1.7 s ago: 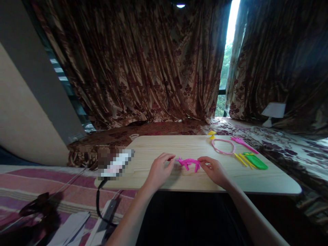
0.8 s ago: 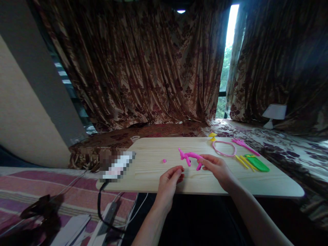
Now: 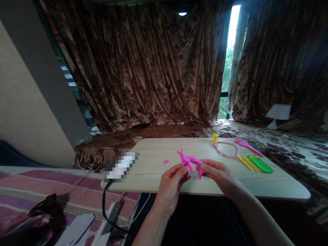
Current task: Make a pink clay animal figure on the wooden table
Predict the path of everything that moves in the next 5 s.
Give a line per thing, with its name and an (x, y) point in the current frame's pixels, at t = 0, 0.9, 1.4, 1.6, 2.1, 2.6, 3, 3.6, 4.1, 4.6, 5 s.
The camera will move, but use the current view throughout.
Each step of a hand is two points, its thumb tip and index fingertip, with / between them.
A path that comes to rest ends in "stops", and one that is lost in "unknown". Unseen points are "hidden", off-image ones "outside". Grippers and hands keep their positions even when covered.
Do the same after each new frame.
pink clay animal figure: (191, 161) (191, 161) (191, 161) (190, 161) (188, 168) stops
left hand: (187, 168)/(188, 166) (188, 168)/(188, 164) (186, 166)/(188, 164) (186, 164)/(187, 163) (182, 176)/(185, 174) (196, 179)/(196, 182) (196, 179)/(196, 182) (192, 175)/(195, 178) (189, 170)/(191, 180) stops
right hand: (200, 164)/(195, 165) (200, 165)/(197, 161) (198, 166)/(196, 164) (197, 166)/(195, 164) (195, 173)/(193, 170) (203, 174)/(193, 169) (200, 176)/(195, 173) (195, 173)/(192, 172) stops

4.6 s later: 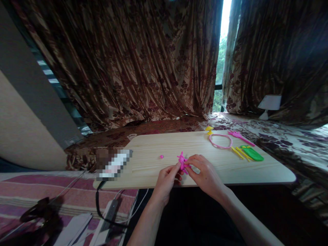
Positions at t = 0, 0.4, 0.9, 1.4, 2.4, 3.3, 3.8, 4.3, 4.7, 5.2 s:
left hand: (181, 164)/(185, 170) (182, 164)/(185, 172) (188, 161)/(187, 168) (186, 172)/(191, 171) (185, 172)/(189, 170) (185, 176)/(186, 175) (185, 175)/(185, 173) (181, 172)/(184, 169) (181, 169)/(185, 171) (181, 171)/(184, 173)
right hand: (188, 167)/(183, 166) (188, 167)/(184, 164) (192, 168)/(186, 161) (194, 170)/(187, 165) (195, 172)/(187, 165) (190, 167)/(185, 160) (190, 172)/(181, 160) (185, 170)/(181, 166) (184, 171)/(180, 169) (185, 170)/(182, 170)

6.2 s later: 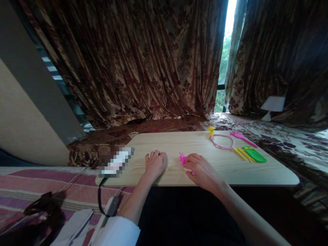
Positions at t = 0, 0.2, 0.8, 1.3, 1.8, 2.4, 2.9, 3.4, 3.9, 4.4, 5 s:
pink clay animal figure: (183, 160) (184, 161) (187, 161) (189, 157) (176, 166) (182, 168) (182, 169) (182, 170) (182, 169) (181, 168) (185, 170)
left hand: (165, 159)/(163, 154) (164, 157)/(162, 152) (189, 174)/(193, 171) (181, 171)/(184, 167) (182, 173)/(182, 170) (186, 178)/(188, 176) (185, 178)/(188, 176) (187, 179)/(189, 176) stops
right hand: (187, 172)/(182, 169) (189, 174)/(184, 165) (192, 162)/(192, 158) (196, 159)/(193, 156) (198, 172)/(192, 164) (198, 182)/(194, 180) (198, 185)/(193, 170) (202, 181)/(196, 170) (201, 177)/(192, 171) (201, 178)/(194, 175) (203, 173)/(196, 178)

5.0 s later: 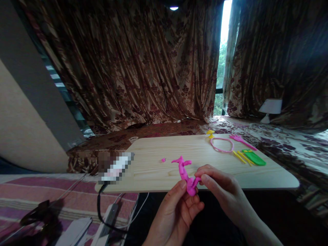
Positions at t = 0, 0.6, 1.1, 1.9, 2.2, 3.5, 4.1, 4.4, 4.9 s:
right hand: (202, 177)/(195, 182) (199, 179)/(195, 190) (198, 188)/(193, 189) (200, 186)/(193, 179) (199, 184)/(191, 180) (204, 182)/(198, 180) (202, 185)/(197, 167) (200, 189)/(195, 170) (202, 190)/(197, 177)

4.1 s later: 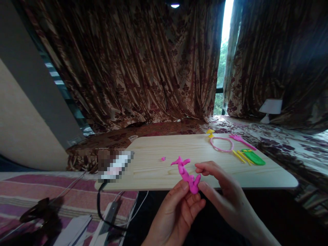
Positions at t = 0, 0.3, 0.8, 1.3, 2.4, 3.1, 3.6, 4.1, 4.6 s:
pink clay animal figure: (186, 176) (184, 174) (185, 174) (187, 175) (188, 179) (189, 180) (191, 190) (194, 197) (194, 198)
left hand: (190, 183)/(192, 178) (191, 185)/(193, 176) (191, 184)/(194, 177) (200, 190)/(195, 178) (192, 185)/(190, 173) (193, 190)/(188, 177) (189, 184)/(194, 177) (193, 190)/(201, 186) (195, 192)/(202, 187)
right hand: (202, 183)/(197, 166) (200, 187)/(196, 168) (202, 189)/(197, 176) (196, 188)/(200, 175) (198, 183)/(192, 176) (198, 182)/(194, 179) (203, 187)/(200, 173) (201, 185)/(195, 183) (200, 187)/(195, 185)

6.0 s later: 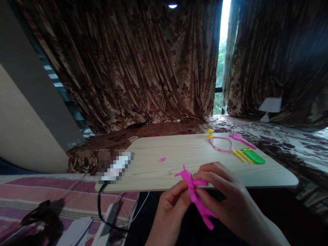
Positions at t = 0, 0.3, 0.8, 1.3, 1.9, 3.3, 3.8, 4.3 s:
pink clay animal figure: (195, 193) (193, 189) (194, 199) (192, 204) (189, 209) (182, 152) (185, 158) (181, 157)
left hand: (195, 190)/(199, 183) (194, 191)/(191, 183) (192, 190)/(193, 184) (190, 187)/(197, 188) (189, 187)/(200, 196) (186, 152)/(184, 152) (186, 157)/(185, 154) (181, 151)/(180, 147)
right hand: (202, 190)/(194, 182) (202, 195)/(196, 188) (200, 194)/(193, 191) (202, 193)/(192, 189) (199, 195)/(190, 194) (217, 165)/(213, 163) (216, 166)/(212, 166) (216, 167)/(212, 167)

